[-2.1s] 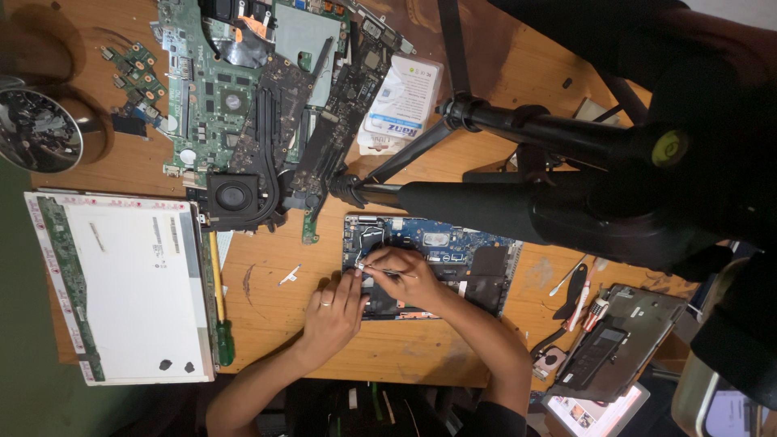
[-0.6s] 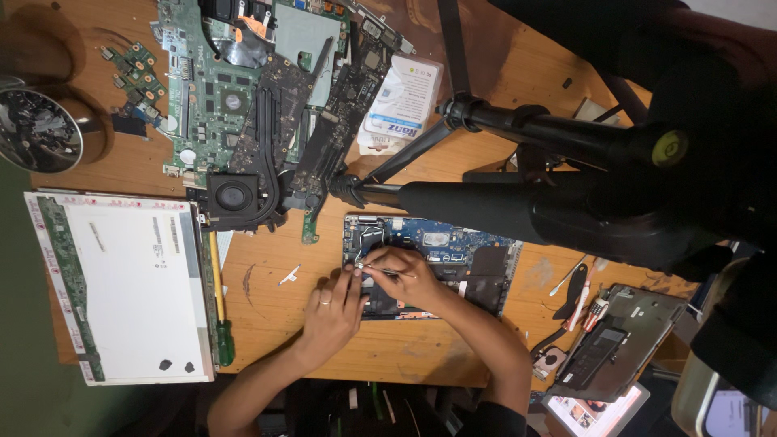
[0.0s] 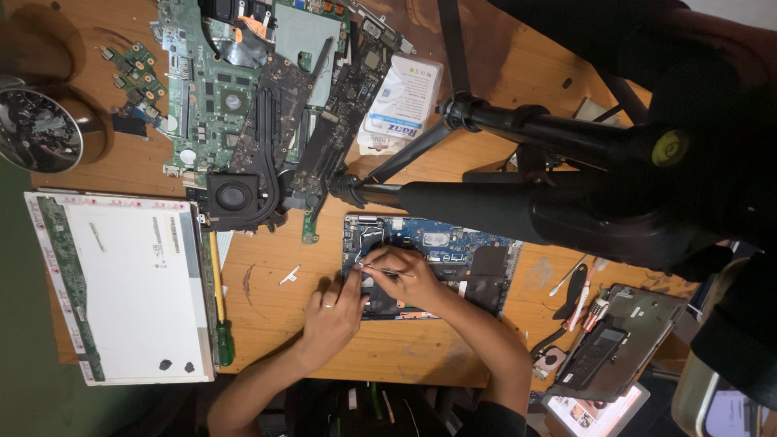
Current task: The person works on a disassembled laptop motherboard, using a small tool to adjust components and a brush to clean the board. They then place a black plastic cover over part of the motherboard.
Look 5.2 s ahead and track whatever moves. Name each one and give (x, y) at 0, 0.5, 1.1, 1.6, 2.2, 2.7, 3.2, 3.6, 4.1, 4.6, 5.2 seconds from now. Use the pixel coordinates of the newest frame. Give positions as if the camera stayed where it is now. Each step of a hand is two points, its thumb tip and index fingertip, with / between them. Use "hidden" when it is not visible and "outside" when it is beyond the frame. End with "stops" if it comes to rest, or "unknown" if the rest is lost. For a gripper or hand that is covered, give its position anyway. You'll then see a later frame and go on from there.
metal tweezers: (386, 271) (386, 271) (387, 271) (392, 269) (392, 269) (393, 269) (389, 267) (394, 280) (394, 290) stops
left hand: (365, 298)/(355, 271) (363, 298)/(356, 273) (364, 298)/(354, 273) (363, 300)/(355, 275) (364, 298)/(355, 274) (365, 298)/(355, 273) (370, 303)/(354, 272) (372, 313)/(357, 272) stops

